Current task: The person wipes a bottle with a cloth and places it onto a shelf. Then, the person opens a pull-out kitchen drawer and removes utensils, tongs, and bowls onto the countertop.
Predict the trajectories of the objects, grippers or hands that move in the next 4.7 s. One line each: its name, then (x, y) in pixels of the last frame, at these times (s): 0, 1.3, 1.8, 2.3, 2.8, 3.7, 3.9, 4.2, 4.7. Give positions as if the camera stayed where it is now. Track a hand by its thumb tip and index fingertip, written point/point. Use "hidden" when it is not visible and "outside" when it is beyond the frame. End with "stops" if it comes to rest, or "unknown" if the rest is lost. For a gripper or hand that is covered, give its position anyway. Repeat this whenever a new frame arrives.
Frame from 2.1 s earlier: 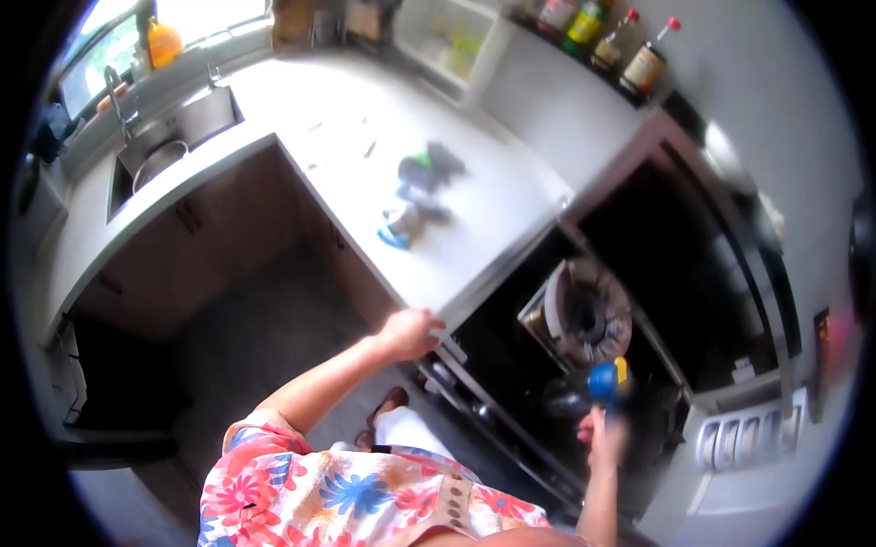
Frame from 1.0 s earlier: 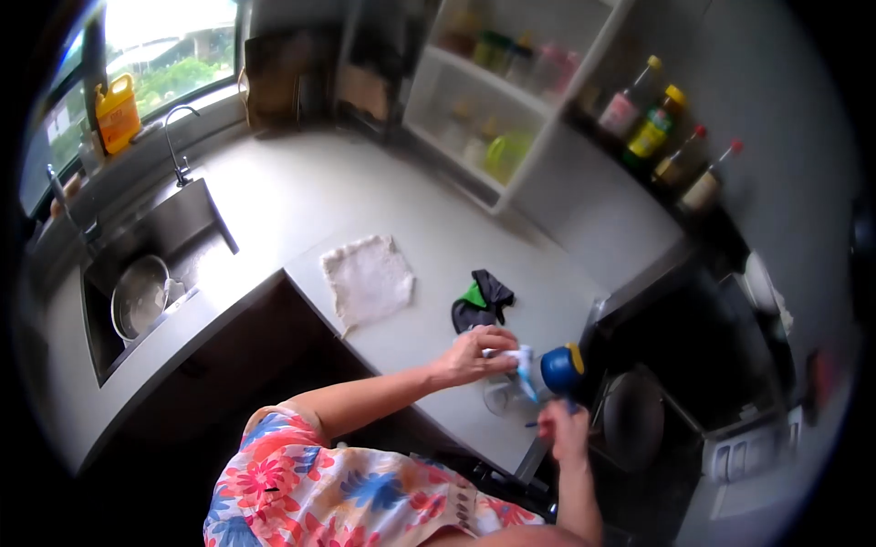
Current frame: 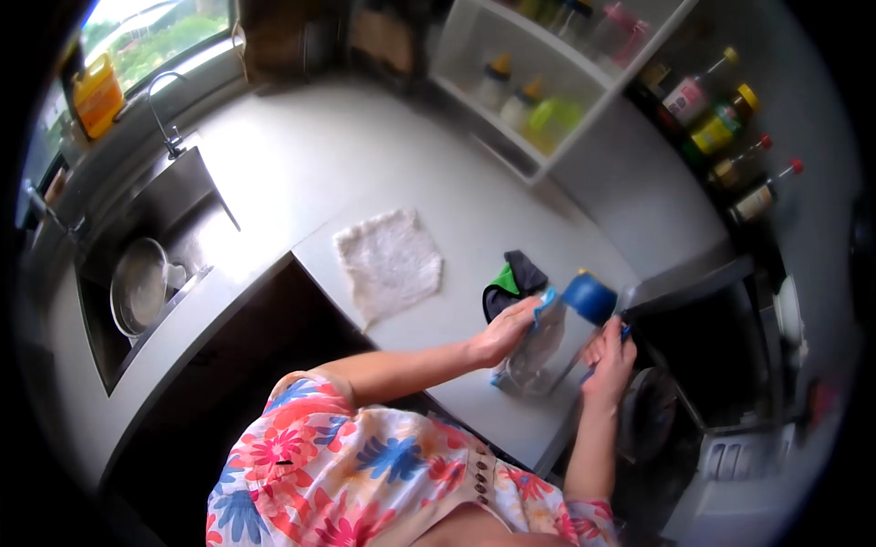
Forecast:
clear bottle with blue and yellow lid: (561, 328) (480, 171) (459, 54) (468, 43) stops
white cloth with blue trim: (531, 342) (428, 235) (417, 234) stops
left hand: (541, 305)/(553, 309) (429, 189)/(433, 177) (394, 203)/(394, 183) stops
right hand: (619, 316)/(609, 344) (520, 175)/(511, 192) (469, 49)/(471, 59) (468, 34)/(469, 40) (466, 31)/(464, 39) (460, 35)/(462, 44) (461, 36)/(461, 48) (460, 75)/(470, 75) (465, 91)/(467, 96)

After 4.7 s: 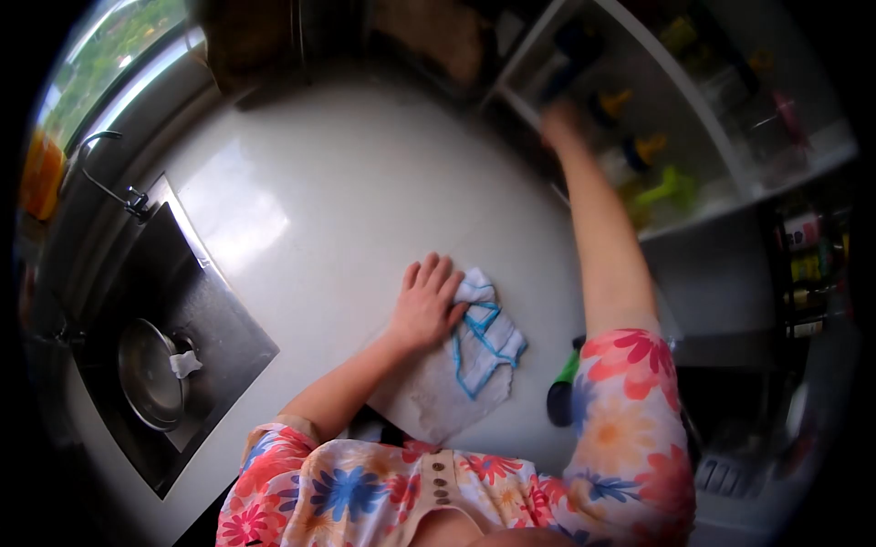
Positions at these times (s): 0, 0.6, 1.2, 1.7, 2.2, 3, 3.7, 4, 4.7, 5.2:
piece of ginger: hidden hidden (591, 138) (284, 190) stops
right hand: (548, 117)/(549, 123) (546, 115)/(552, 126) (606, 131)/(588, 124) (553, 73)/(548, 82) (525, 50)/(524, 61) (518, 53)/(531, 62) (560, 49)/(596, 39) (551, 52)/(605, 45) (564, 46)/(617, 56) (558, 53)/(612, 48)

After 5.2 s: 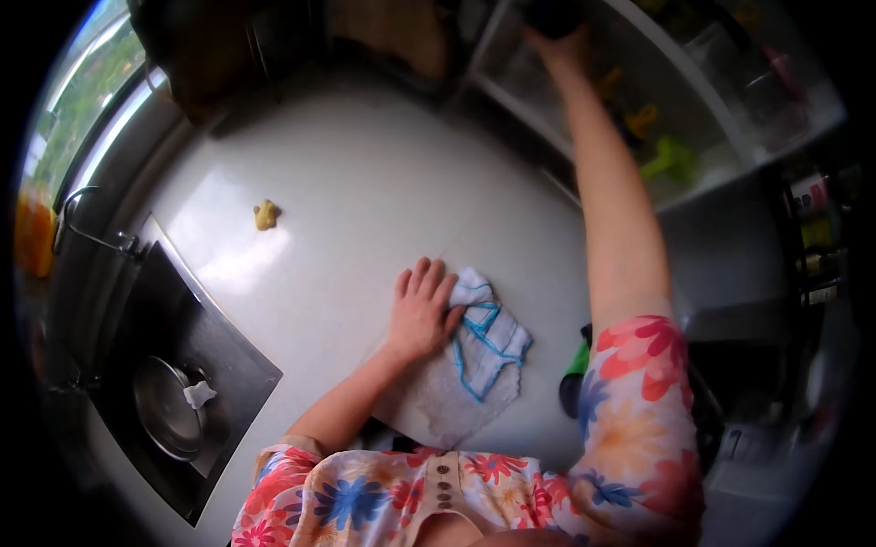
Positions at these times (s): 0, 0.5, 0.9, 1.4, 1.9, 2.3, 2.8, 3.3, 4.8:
clear bottle with blue and yellow lid: (543, 27) (538, 44) stops
seasoning jar with blue and yellow cap: (623, 134) (623, 134) (623, 134) (623, 134) (623, 134) (618, 126) (614, 122) (606, 128) (606, 128)
left hand: (459, 308)/(451, 275) (461, 307)/(453, 277) (461, 307)/(455, 276) (461, 307)/(454, 276) (461, 307)/(454, 277) (460, 307)/(452, 276) (461, 307)/(454, 277) (461, 313)/(446, 277) (512, 119)/(506, 128)
right hand: (528, 30)/(585, 18) (561, 152)/(571, 139) (630, 169)/(644, 182) (645, 165)/(671, 181) (646, 197)/(665, 195) (599, 141)/(609, 149) (598, 148)/(601, 155) (517, 268)/(524, 251) (532, 289)/(541, 270)

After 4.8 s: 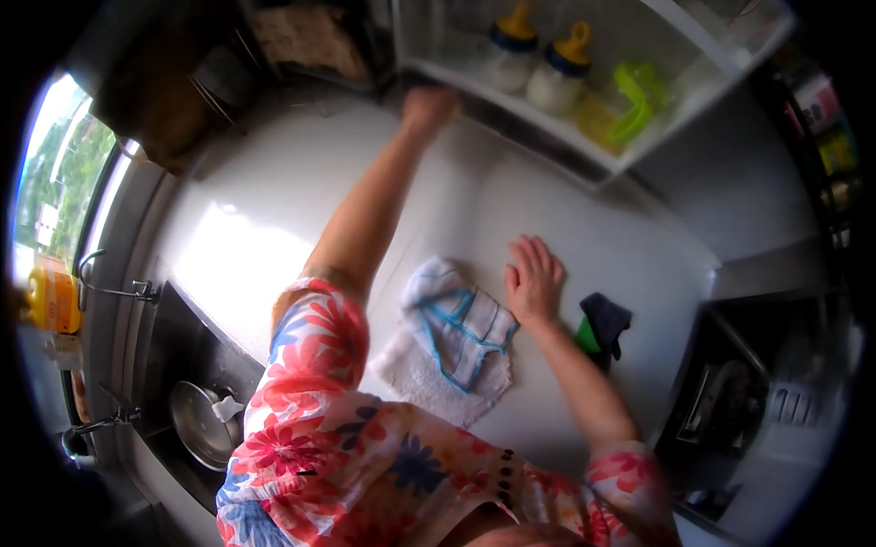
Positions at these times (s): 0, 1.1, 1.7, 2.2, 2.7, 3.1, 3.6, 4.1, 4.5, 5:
black and green fabric sleeve: (601, 328) (601, 328) (601, 328) (601, 328) (601, 328) (601, 328) (601, 328) (601, 328) (573, 396) (561, 451)
left hand: (456, 92)/(453, 103) (452, 75)/(474, 68) (481, 77)/(480, 45) (515, 66)/(496, 27) (625, 129)/(622, 114) (650, 144)/(643, 137) (527, 252)/(530, 238) (479, 370)/(491, 336) (487, 362)/(491, 330) (567, 453)/(587, 447)
right hand: (512, 268)/(516, 246) (512, 269)/(517, 245) (511, 269)/(516, 246) (512, 269)/(516, 246) (512, 269)/(516, 248) (513, 269)/(517, 248) (514, 269)/(518, 248) (518, 282)/(526, 255) (578, 404)/(584, 389) (580, 474)/(590, 464)

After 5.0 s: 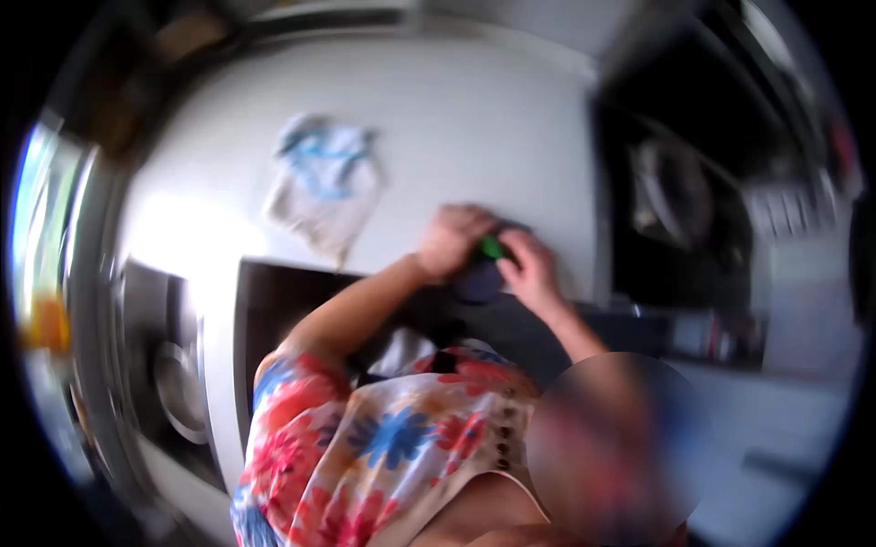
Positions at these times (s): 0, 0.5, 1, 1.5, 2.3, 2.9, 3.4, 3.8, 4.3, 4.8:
black and green fabric sleeve: (487, 260) (426, 179) (516, 208) (497, 186) (686, 373) (699, 395) (759, 329) (752, 309) (657, 402) (645, 400)
left hand: (477, 241)/(495, 224) (401, 165)/(414, 141) (508, 212)/(519, 185) (488, 187)/(492, 171) (687, 368)/(684, 359) (735, 291)/(735, 285) (729, 326)/(728, 324) (666, 380)/(662, 379) (661, 396)/(650, 390) (648, 404)/(642, 399)
right hand: (506, 259)/(507, 239) (507, 377)/(506, 370) (589, 433)/(587, 427) (645, 409)/(644, 405) (690, 398)/(683, 394) (698, 389)/(694, 384) (767, 322)/(767, 318) (740, 296)/(741, 287) (656, 391)/(649, 392) (638, 378)/(636, 380)

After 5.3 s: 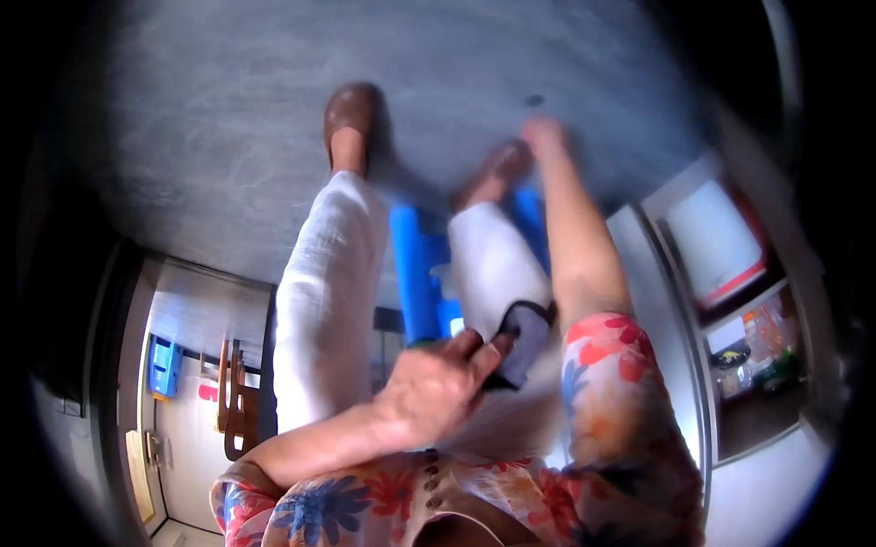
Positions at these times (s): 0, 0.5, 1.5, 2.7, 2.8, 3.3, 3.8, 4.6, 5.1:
black and green fabric sleeve: (517, 345) (520, 326) (367, 450) (480, 404) (480, 402) (671, 496) hidden hidden hidden
small dark scrap: (534, 100) (544, 111) (612, 426) hidden hidden hidden hidden hidden hidden
left hand: (469, 395)/(499, 339) (480, 365)/(504, 320) (370, 472)/(375, 408) (496, 413)/(484, 364) (495, 413)/(485, 362) (653, 518)/(682, 474) unknown
right hand: (525, 118)/(528, 122) (539, 114)/(535, 111) (610, 430)/(604, 418) (702, 284)/(697, 281) (705, 285)/(700, 282) (706, 483)/(707, 424) unknown

